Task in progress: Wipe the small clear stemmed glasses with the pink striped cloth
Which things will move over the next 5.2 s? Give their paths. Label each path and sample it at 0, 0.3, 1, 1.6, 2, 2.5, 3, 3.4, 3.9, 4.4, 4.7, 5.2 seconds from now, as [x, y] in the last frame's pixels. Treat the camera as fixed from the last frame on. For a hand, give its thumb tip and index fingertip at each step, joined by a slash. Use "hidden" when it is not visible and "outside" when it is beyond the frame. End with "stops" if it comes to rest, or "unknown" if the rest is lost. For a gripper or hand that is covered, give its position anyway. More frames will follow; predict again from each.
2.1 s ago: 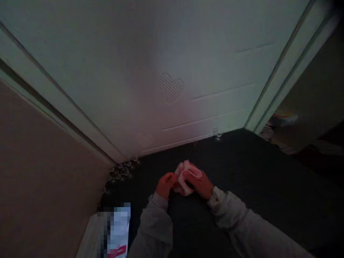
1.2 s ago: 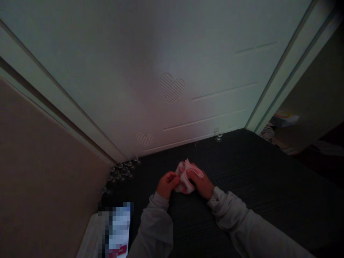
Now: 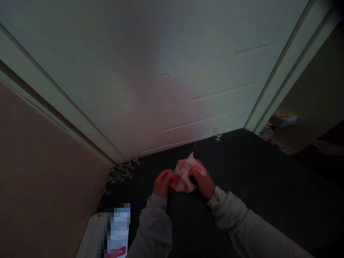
pink striped cloth: [185, 173] [183, 176] [188, 186] [188, 184] [188, 182] [187, 184] [187, 186] [186, 184] stops
left hand: [171, 172]/[173, 172] [175, 174]/[176, 173] [179, 178]/[179, 175] [177, 177]/[177, 174] [176, 176]/[175, 172] [182, 183]/[179, 174] [183, 184]/[180, 177] [181, 181]/[177, 175] [181, 181]/[178, 175] [180, 180]/[177, 174] [181, 181]/[176, 175] [182, 184]/[177, 178]
right hand: [192, 168]/[186, 162] [183, 179]/[176, 166] [183, 173]/[180, 178] [185, 172]/[182, 176] [188, 167]/[183, 170] [183, 171]/[179, 170] [186, 171]/[182, 171] [186, 171]/[184, 166] [182, 175]/[179, 170] [185, 169]/[184, 167] [184, 170]/[185, 167] [182, 173]/[184, 174]

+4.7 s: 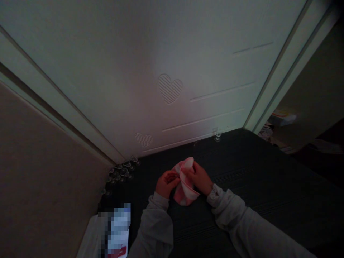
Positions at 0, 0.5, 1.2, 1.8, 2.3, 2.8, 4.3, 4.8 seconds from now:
left hand: [181, 181]/[176, 175] [182, 183]/[177, 178] [180, 181]/[176, 176] [178, 177]/[176, 174] [171, 171]/[174, 173] [176, 177]/[170, 168] [171, 172]/[175, 182] [172, 172]/[176, 180]

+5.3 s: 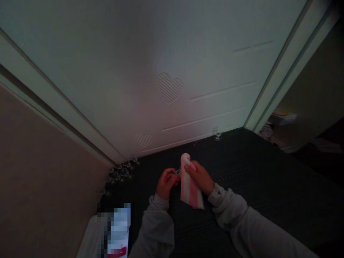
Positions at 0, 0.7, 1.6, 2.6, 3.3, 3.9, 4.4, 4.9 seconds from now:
left hand: [176, 175]/[175, 171] [180, 175]/[178, 180] [181, 176]/[179, 180] [172, 170]/[174, 172] [173, 171]/[174, 174] [178, 175]/[174, 170] [170, 170]/[175, 173] [175, 173]/[175, 172]
right hand: [186, 166]/[185, 168] [182, 172]/[184, 167] [187, 165]/[187, 172] [185, 167]/[187, 174] [183, 172]/[184, 172] [185, 167]/[187, 173] [182, 173]/[183, 172] [183, 170]/[187, 174]

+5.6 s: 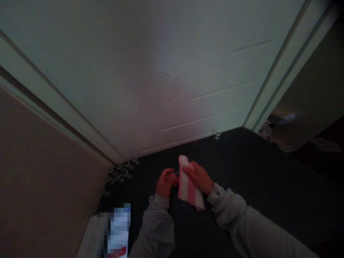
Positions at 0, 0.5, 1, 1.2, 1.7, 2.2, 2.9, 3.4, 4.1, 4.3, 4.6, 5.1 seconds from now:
left hand: [175, 173]/[174, 171] [174, 172]/[174, 175] [179, 176]/[175, 172] [178, 175]/[175, 173] [175, 172]/[175, 177] [177, 174]/[175, 175] [178, 174]/[177, 174] [168, 169]/[174, 180] [169, 170]/[173, 179] [168, 170]/[174, 182] [173, 171]/[176, 176] [176, 173]/[175, 170]

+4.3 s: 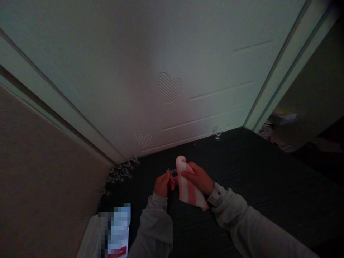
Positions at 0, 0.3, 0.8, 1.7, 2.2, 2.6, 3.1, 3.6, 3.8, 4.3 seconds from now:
small clear stemmed glass: [174, 173] [176, 174] [177, 173] [177, 175] [174, 174] [177, 172] [174, 174] [175, 167] [164, 162] hidden
left hand: [168, 170]/[174, 182] [173, 171]/[176, 176] [176, 173]/[175, 170] [176, 173]/[176, 174] [169, 169]/[175, 178] [177, 175]/[173, 169] [168, 169]/[172, 177] [169, 170]/[169, 170] [161, 168]/[164, 168] [180, 178]/[180, 173]
right hand: [182, 172]/[184, 173] [185, 167]/[184, 171] [185, 167]/[186, 172] [185, 168]/[185, 173] [182, 173]/[185, 175] [186, 166]/[186, 171] [182, 173]/[186, 175] [189, 163]/[184, 168] [188, 163]/[182, 169] [182, 175]/[179, 170]

